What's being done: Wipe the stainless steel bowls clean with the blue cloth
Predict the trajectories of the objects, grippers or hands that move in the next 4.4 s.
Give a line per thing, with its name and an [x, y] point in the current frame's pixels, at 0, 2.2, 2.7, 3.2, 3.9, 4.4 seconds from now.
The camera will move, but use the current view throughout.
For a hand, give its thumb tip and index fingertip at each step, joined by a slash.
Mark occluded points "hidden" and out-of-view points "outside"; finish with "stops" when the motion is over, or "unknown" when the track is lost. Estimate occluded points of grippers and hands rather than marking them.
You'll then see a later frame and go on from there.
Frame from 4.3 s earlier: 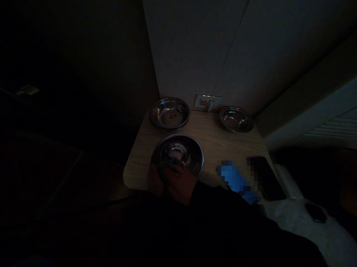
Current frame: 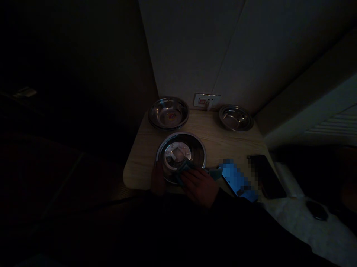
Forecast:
blue cloth: [185, 171] [181, 170] [179, 172] [172, 169] [176, 168] [179, 166]
right hand: [182, 186]/[178, 177] [176, 186]/[172, 173] [178, 185]/[172, 173] [173, 185]/[169, 171] [176, 183]/[171, 170] [177, 179]/[173, 167]

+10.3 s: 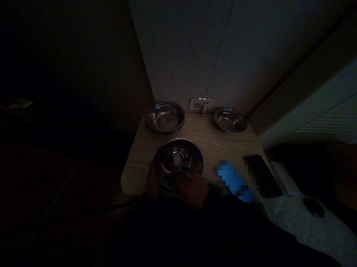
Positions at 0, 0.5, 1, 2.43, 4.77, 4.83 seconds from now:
blue cloth: [178, 176] [172, 176] [176, 176] [166, 172] [166, 171] [168, 173]
right hand: [177, 190]/[172, 180] [173, 188]/[169, 178] [173, 186]/[168, 176] [169, 186]/[165, 175] [165, 187]/[160, 171] [169, 190]/[164, 175]

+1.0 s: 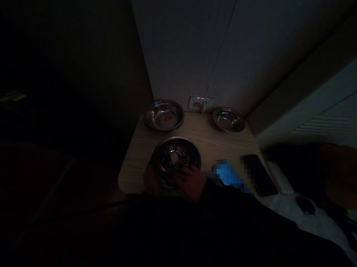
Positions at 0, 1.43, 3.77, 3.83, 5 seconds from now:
blue cloth: [175, 174] [165, 170] [164, 169] [167, 172] [173, 176]
right hand: [171, 185]/[166, 175] [167, 184]/[163, 174] [163, 186]/[159, 170] [168, 189]/[163, 173] [177, 193]/[171, 178]

